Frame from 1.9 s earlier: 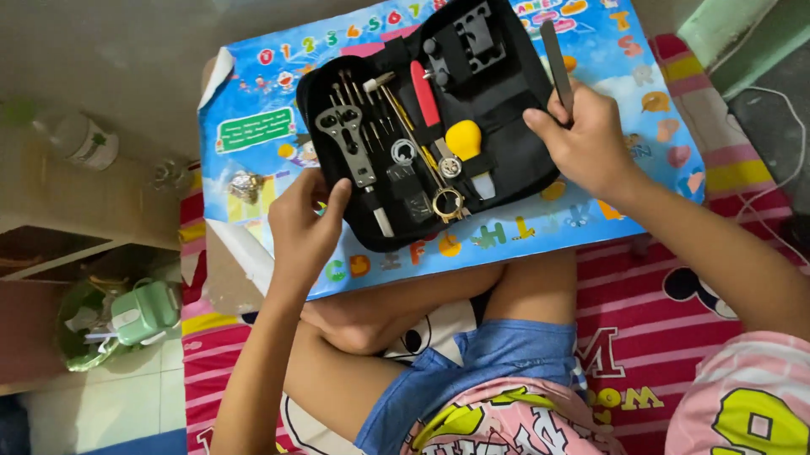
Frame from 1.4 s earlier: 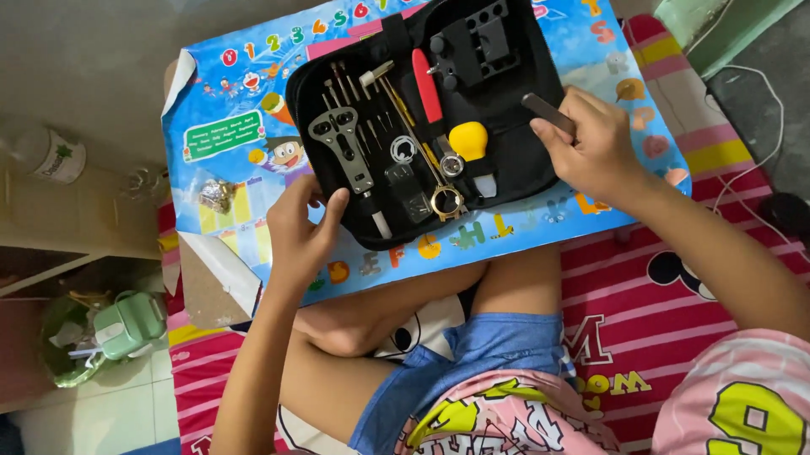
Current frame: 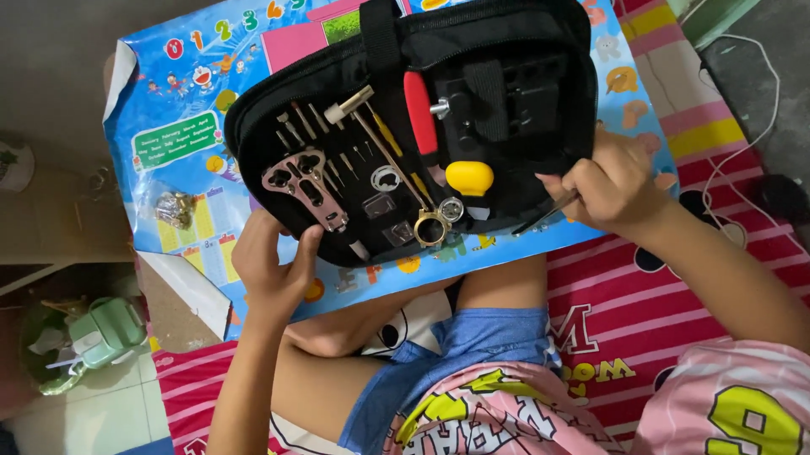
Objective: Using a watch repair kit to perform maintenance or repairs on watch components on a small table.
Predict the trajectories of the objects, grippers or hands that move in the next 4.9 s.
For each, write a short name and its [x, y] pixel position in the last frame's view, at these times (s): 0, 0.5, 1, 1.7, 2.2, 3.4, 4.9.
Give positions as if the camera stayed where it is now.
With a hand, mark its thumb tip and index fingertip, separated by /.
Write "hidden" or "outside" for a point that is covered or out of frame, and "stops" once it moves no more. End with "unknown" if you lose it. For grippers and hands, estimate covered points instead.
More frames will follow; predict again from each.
black watch repair tool case: [415, 139] [412, 138] [430, 144] [491, 133] stops
metal tweezers: [547, 212] [546, 206] [539, 135] [639, 159] [664, 187] [537, 229] [521, 229]
gold watch case: [430, 229] [428, 228] [442, 224] [421, 160] stops
small clear plastic pin box: [390, 221] [389, 218] [402, 215] hidden hidden hidden [456, 189]
left hand: [313, 224]/[304, 224] [312, 214]/[302, 223] [337, 188]/[314, 210] [466, 240]/[462, 198] [489, 195]/[470, 196] [495, 221]/[484, 225] [478, 256]/[499, 240]
right hand: [542, 172]/[578, 190] [542, 170]/[579, 186] [539, 128]/[574, 157] [631, 160]/[662, 171] [661, 171]/[657, 194] [531, 220]/[555, 258] [547, 219]/[538, 252]

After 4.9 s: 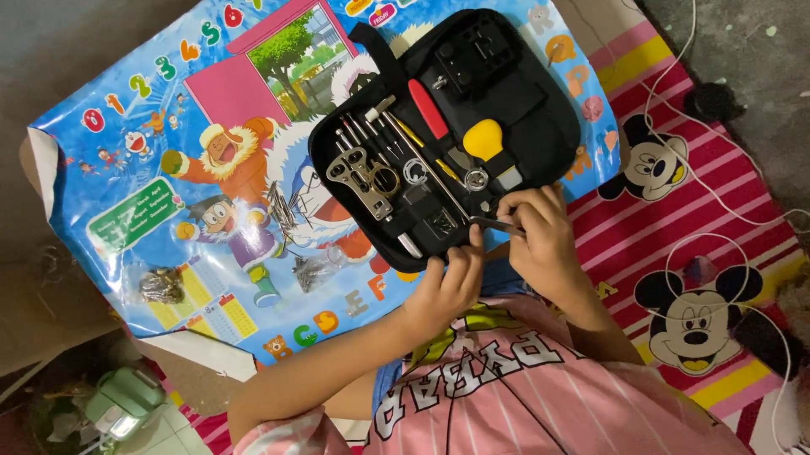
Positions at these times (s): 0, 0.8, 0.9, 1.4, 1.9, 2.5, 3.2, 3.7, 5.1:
metal tweezers: [496, 225] [495, 244] [493, 243] [506, 251] [504, 251] [541, 105] [516, 111] stops
left hand: [463, 253]/[477, 233] [481, 248]/[470, 240] [476, 257]/[470, 256] [465, 236]/[462, 231] [455, 223]/[455, 232] [458, 226]/[460, 231] [413, 252]/[437, 235] [433, 262]/[434, 258] [419, 250]/[421, 250]
right hand: [516, 204]/[514, 237] [500, 212]/[523, 246] [500, 213]/[522, 246] [504, 218]/[528, 248] [514, 214]/[529, 251] [523, 134]/[574, 142] [507, 162]/[523, 156] [445, 173]/[416, 197] [394, 165]/[395, 160]

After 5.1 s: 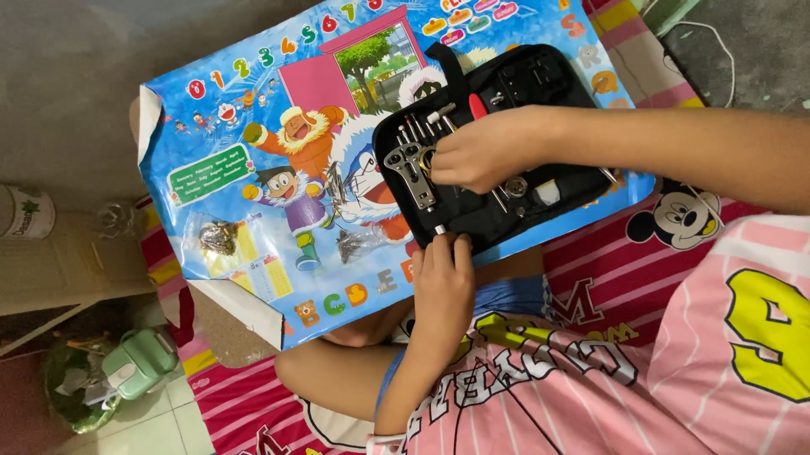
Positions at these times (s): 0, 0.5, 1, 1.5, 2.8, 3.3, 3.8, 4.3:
small clear plastic pin box: hidden [468, 198] [467, 224] [471, 225] [468, 201] stops
left hand: [461, 243]/[463, 243] [463, 245]/[465, 242] [440, 265]/[450, 258] [453, 241]/[455, 238] [479, 226]/[476, 225] [517, 219]/[513, 222] [527, 223]/[517, 234] [528, 233]/[517, 237]
right hand: [450, 165]/[451, 162] [464, 163]/[469, 160] [454, 186]/[460, 189] [459, 194]/[481, 191] [511, 170]/[530, 179] [525, 217]/[525, 209] [529, 224]/[541, 221] [548, 201]/[555, 211]

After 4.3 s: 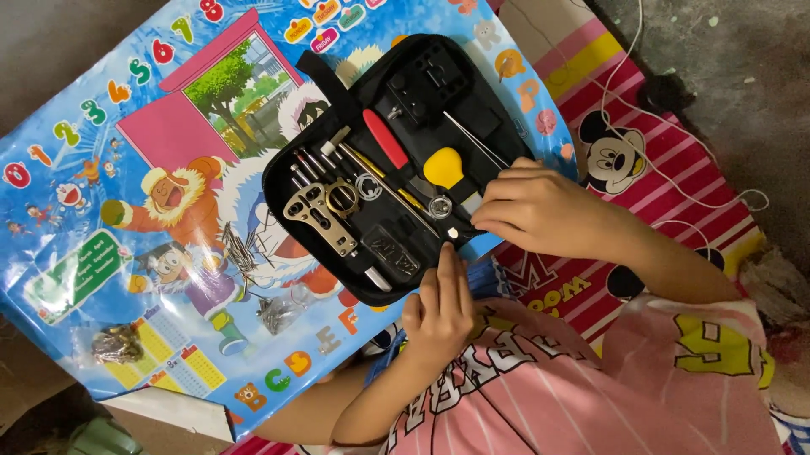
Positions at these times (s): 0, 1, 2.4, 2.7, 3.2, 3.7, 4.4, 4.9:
left hand: [462, 260]/[452, 261] [448, 262]/[451, 248] [449, 269]/[454, 246] [448, 271]/[454, 249] [462, 259]/[468, 254] [432, 292]/[435, 291] [409, 311]/[410, 315] [189, 351]/[169, 354]
right hand: [476, 219]/[485, 226] [461, 208]/[482, 230] [466, 220]/[480, 226] [465, 239]/[468, 243] [465, 247]/[468, 249] [466, 284]/[461, 278] [410, 319]/[397, 309] [295, 379]/[300, 377]

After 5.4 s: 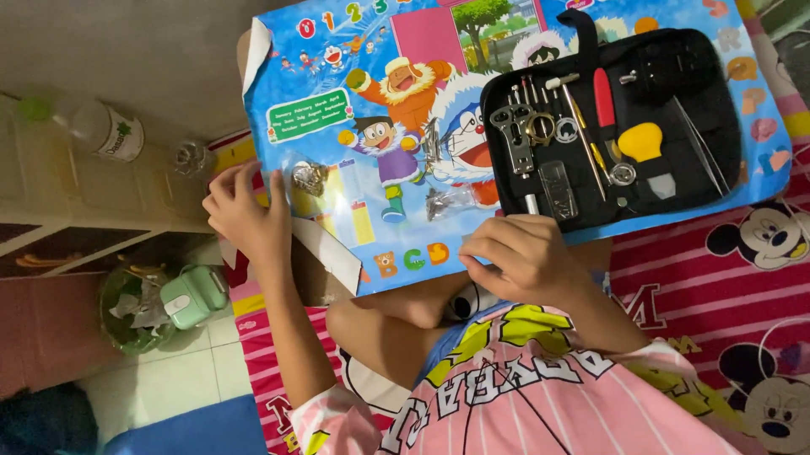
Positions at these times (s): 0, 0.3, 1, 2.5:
small plastic bag of metal watch parts: [308, 177] [306, 177] [323, 199] [407, 259]
left hand: [274, 173]/[259, 170] [285, 177]/[277, 173] [294, 181]/[305, 181] [426, 263]/[390, 256]
right hand: [459, 252]/[464, 256] [471, 253]/[473, 261] [484, 256]/[484, 258] [436, 257]/[429, 263]

